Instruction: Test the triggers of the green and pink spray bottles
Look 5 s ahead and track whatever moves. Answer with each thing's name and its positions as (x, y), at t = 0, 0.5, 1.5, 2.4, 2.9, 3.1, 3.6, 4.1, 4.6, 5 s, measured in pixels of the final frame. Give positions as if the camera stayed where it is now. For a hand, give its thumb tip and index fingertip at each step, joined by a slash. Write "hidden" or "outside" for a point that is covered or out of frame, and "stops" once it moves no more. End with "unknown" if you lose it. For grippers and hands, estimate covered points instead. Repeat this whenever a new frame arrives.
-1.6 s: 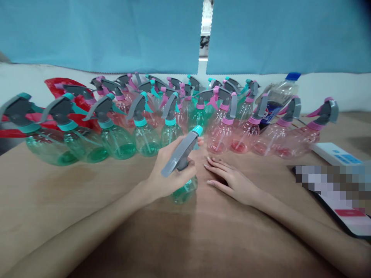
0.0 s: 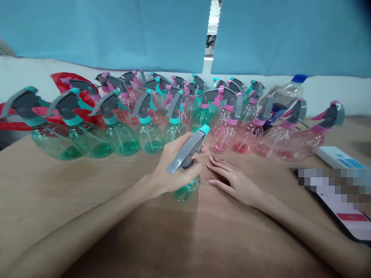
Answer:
green spray bottle: (187, 169) (187, 170) (188, 170) (191, 168) (190, 166) (189, 161) (200, 136) (202, 127) stops
left hand: (195, 163)/(205, 153) (196, 161)/(203, 157) (199, 159)/(205, 141) (204, 161)/(208, 139) (203, 172)/(198, 134) (191, 180)/(184, 149) (179, 182)/(185, 169) (177, 181)/(185, 174) (179, 180)/(183, 179) (192, 176)/(195, 180)
right hand: (212, 183)/(206, 164) (213, 183)/(206, 164) (212, 183)/(206, 164) (211, 188)/(206, 165) (178, 196)/(186, 162) (185, 187)/(189, 158) (195, 156)/(202, 136) (199, 143)/(203, 126) (207, 144)/(213, 124) (235, 135)/(240, 125)

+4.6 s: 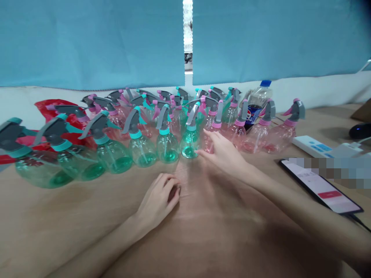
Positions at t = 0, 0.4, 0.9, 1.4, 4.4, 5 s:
pink spray bottle: (214, 128) (214, 128) (216, 130) (216, 132) (183, 179) (182, 180)
left hand: (177, 189)/(181, 187) (189, 183)/(192, 186) (192, 180)/(199, 177) (192, 181)/(199, 179) (189, 178)/(199, 166) (187, 175)/(200, 157)
right hand: (198, 150)/(201, 131) (222, 139)/(225, 129) (209, 137)/(216, 125) (210, 139)/(218, 130) (201, 187)/(194, 172) (201, 186)/(195, 171)

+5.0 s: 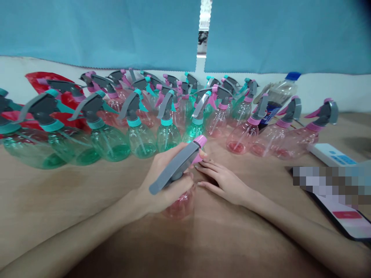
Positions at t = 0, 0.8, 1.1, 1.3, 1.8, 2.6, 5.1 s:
left hand: (187, 177)/(205, 158) (192, 179)/(215, 150) (191, 180)/(213, 152) (193, 178)/(213, 149) (191, 180)/(215, 153) (191, 185)/(215, 152) unknown

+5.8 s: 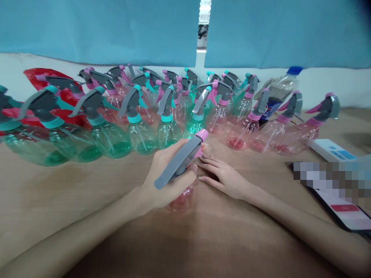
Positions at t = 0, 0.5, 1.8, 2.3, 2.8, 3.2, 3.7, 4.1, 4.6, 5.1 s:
left hand: (195, 173)/(215, 132) (195, 172)/(214, 140) (193, 177)/(207, 140) (191, 179)/(205, 148) (189, 177)/(196, 162) (190, 178)/(200, 162) (190, 173)/(203, 144) (192, 171)/(205, 145) (193, 174)/(209, 143) (191, 173)/(204, 145)

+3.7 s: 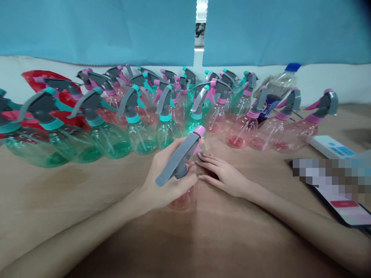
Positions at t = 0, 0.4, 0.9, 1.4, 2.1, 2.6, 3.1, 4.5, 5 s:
pink spray bottle: (181, 175) (181, 175) (181, 175) (182, 176) (181, 176) (181, 176) hidden (233, 139) (223, 126)
left hand: (189, 171)/(201, 143) (191, 170)/(204, 143) (192, 173)/(208, 141) (190, 171)/(203, 144) (190, 173)/(202, 160) (190, 170)/(200, 156) unknown
right hand: (201, 179)/(195, 163) (201, 179)/(195, 164) (201, 179)/(195, 164) (201, 179)/(195, 164) (201, 179)/(195, 164) (201, 179)/(196, 163) (201, 178)/(196, 164) (229, 154)/(233, 137) (221, 139)/(228, 130)

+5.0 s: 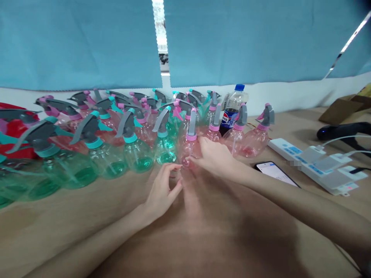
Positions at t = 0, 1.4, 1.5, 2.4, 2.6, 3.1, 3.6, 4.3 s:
pink spray bottle: (213, 132) (212, 135) (212, 133) (215, 165) (203, 181) (160, 194) (127, 194) (127, 194)
left hand: (178, 179)/(181, 169) (179, 177)/(182, 174) (180, 176)/(183, 174) (210, 170)/(200, 152) (216, 173)/(206, 149) (168, 179)/(169, 165) (136, 180)/(142, 156) (137, 185)/(145, 168)
right hand: (190, 156)/(197, 145) (212, 141)/(218, 130) (208, 139)/(216, 127) (208, 175)/(219, 166) (193, 195)/(206, 180) (146, 238)/(163, 189) (170, 206)/(169, 183) (172, 202)/(168, 185)

